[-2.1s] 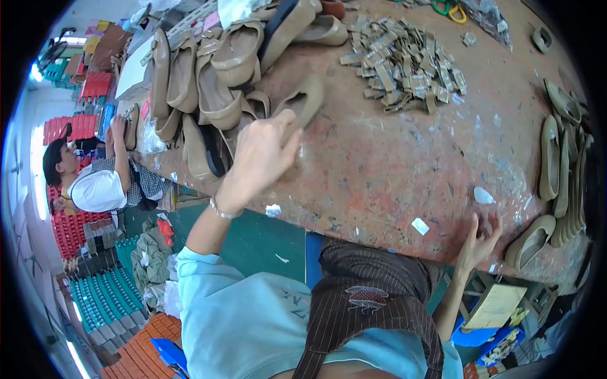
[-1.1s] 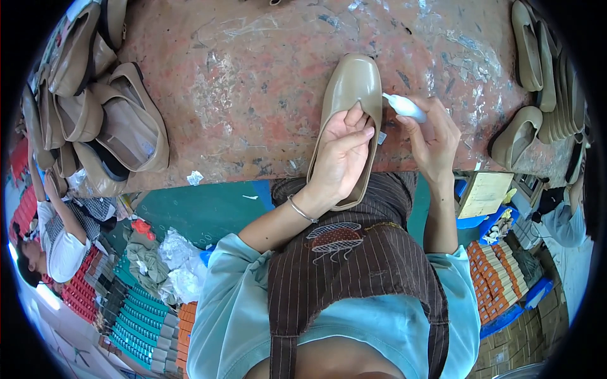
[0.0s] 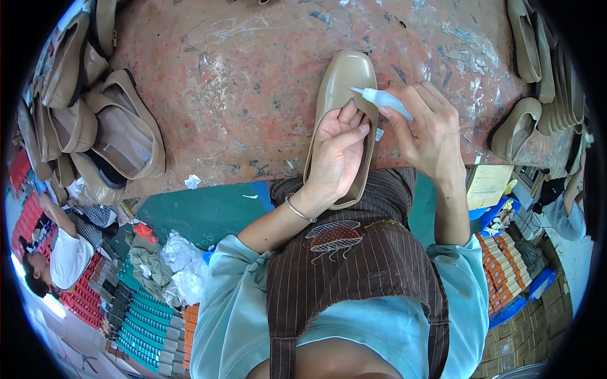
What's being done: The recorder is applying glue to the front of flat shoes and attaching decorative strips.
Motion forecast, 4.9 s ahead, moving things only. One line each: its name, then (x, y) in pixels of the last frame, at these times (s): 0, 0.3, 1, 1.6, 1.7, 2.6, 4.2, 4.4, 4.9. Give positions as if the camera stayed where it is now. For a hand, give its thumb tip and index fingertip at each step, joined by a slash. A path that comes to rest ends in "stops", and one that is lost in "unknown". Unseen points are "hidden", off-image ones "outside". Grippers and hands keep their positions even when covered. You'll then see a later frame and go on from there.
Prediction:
beige flat shoe: (345, 106) (345, 106) (341, 110) (342, 111) (342, 111) (337, 127) hidden hidden hidden
small white glue bottle: (384, 100) (412, 94) (464, 84) stops
beige buckle strip: hidden hidden hidden (370, 80) (359, 82) (338, 84) hidden hidden hidden
beige flat shoe: (544, 59) (544, 59) (544, 59) (544, 59) (544, 59) hidden outside (286, 43) (331, 89)
beige flat shoe: (524, 40) (524, 40) (524, 40) (524, 40) (524, 40) hidden outside (246, 89) (242, 113)
left hand: (368, 128)/(364, 92) (364, 130)/(359, 94) (361, 129)/(354, 105) (361, 120)/(358, 97) (360, 120)/(359, 96) (332, 88)/(349, 82) (182, 140)/(163, 137) (184, 139)/(161, 132) (307, 174)/(296, 141)
right hand: (390, 107)/(396, 101) (416, 105)/(421, 92) (396, 53)/(414, 35) (386, 74)/(382, 69) (374, 80)/(377, 80) (350, 90)/(361, 78) (511, 83)/(519, 50) (310, 111)/(313, 88) (321, 157)/(318, 115)

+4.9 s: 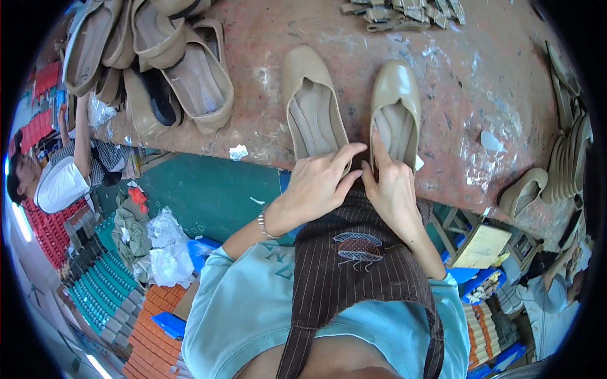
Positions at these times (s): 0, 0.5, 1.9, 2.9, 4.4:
small white glue bottle: (491, 142) (491, 142) (424, 138) (497, 138) (498, 139)
beige flat shoe: (395, 116) (384, 117) (396, 133) stops
beige flat shoe: (312, 109) (315, 124) stops
left hand: (355, 178)/(358, 145) (391, 148)/(386, 123) (401, 138)/(408, 134) (399, 142)/(399, 139) (398, 141)/(397, 138)
right hand: (369, 168)/(378, 132) (481, 147)/(502, 153) (422, 145)/(431, 142) (491, 139)/(503, 132) (466, 97)/(471, 98)

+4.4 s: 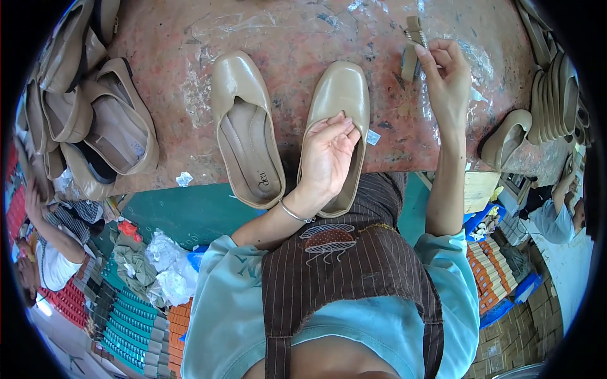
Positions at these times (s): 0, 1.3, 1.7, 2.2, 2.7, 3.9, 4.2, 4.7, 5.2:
small white glue bottle: (475, 94) (475, 94) (475, 94) (475, 94) (475, 94) (377, 122) (364, 120) (359, 117) (381, 116)
beige flat shoe: (337, 114) (334, 127) (332, 131) hidden hidden hidden hidden hidden hidden
beige flat shoe: (246, 129) (246, 129) (246, 129) (246, 129) (250, 121) (322, 122) stops
beige buckle strip: (415, 34) (338, 97) (329, 107) hidden hidden hidden hidden hidden hidden
left hand: (342, 122)/(339, 120) (339, 98)/(346, 91) (322, 110)/(333, 105) unknown
right hand: (419, 49)/(426, 48) (354, 100)/(372, 102) (396, 97)/(403, 86) (251, 163)/(272, 113) (281, 138)/(288, 84) (370, 133)/(379, 113) (362, 129)/(371, 114) (360, 125)/(370, 115) (379, 125)/(388, 116)

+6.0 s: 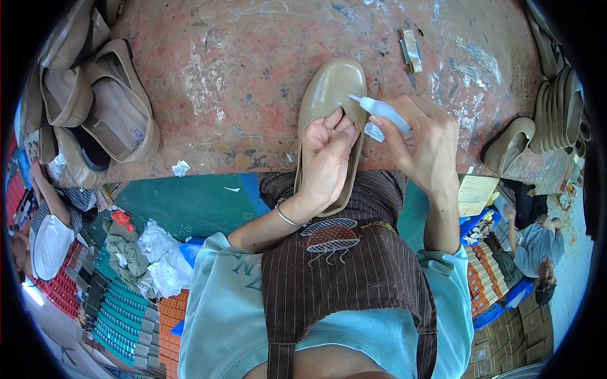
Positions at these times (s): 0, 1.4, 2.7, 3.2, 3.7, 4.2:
small white glue bottle: (382, 112) (475, 97) stops
beige flat shoe: (332, 116) (329, 122) (254, 142) hidden hidden hidden
beige buckle strip: (411, 50) (351, 99) hidden hidden hidden hidden
stack of nested beige shoes: (557, 114) (557, 114) (557, 114) (564, 117) (568, 109) outside
left hand: (353, 126)/(352, 101) (346, 120)/(348, 101) (212, 134)/(233, 112) unknown
right hand: (380, 120)/(389, 109) (369, 92)/(370, 84) (525, 145)/(532, 139) (538, 129)/(566, 148) (558, 150)/(575, 154) (468, 104)/(481, 75)

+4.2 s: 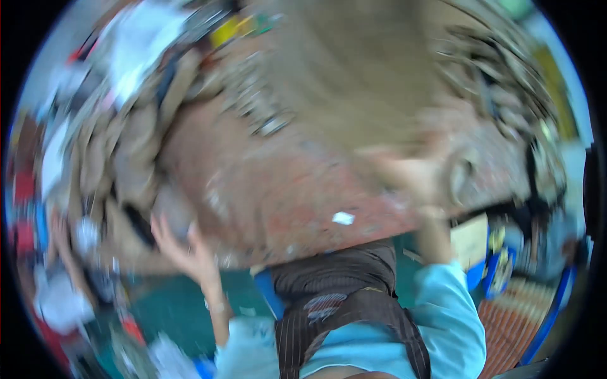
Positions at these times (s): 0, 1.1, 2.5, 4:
stack of nested beige shoes: (356, 76) (212, 152) (220, 172) (220, 172)
beige flat shoe: hidden hidden (167, 210) (200, 185)
beige flat shoe: (462, 177) (462, 177) (509, 175) (299, 210)
beige flat shoe: hidden (465, 84) (515, 155) (350, 172)
left hand: (194, 222)/(162, 210) (256, 178)/(209, 161) (174, 234)/(155, 234) (285, 265)/(270, 237)
right hand: (396, 174)/(404, 149) (479, 91)/(479, 94) (510, 198)/(518, 188) (344, 232)/(365, 234)

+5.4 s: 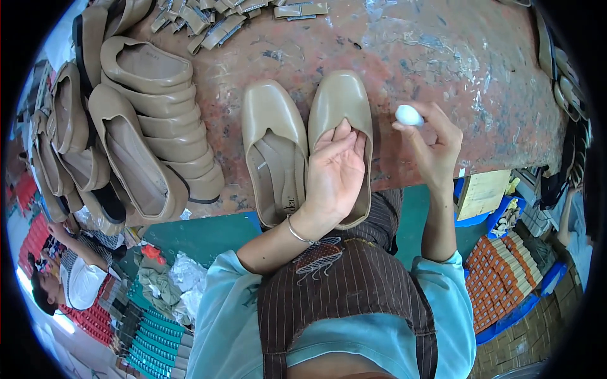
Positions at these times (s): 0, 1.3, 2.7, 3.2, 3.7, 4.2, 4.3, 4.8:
small white glue bottle: (409, 117) (375, 115) (460, 78) stops
beige flat shoe: (340, 128) (340, 126) (342, 127) (339, 129) (340, 132) (352, 145) (384, 177) hidden
beige buckle strip: (301, 10) (301, 10) (301, 8) (361, 102) (344, 106) (357, 122) (382, 170) hidden
left hand: (346, 134)/(345, 121) (353, 133)/(358, 111) (350, 130)/(345, 125) (345, 126)/(351, 117) (345, 126)/(352, 112) (347, 123)/(359, 111) (365, 162)/(388, 146) unknown
right hand: (404, 115)/(410, 100) (376, 123)/(391, 117) (340, 9)/outside (379, 94)/(374, 90) (362, 101)/(364, 99) (404, 107)/(403, 94) (441, 109)/(435, 103) (307, 158)/(320, 115)

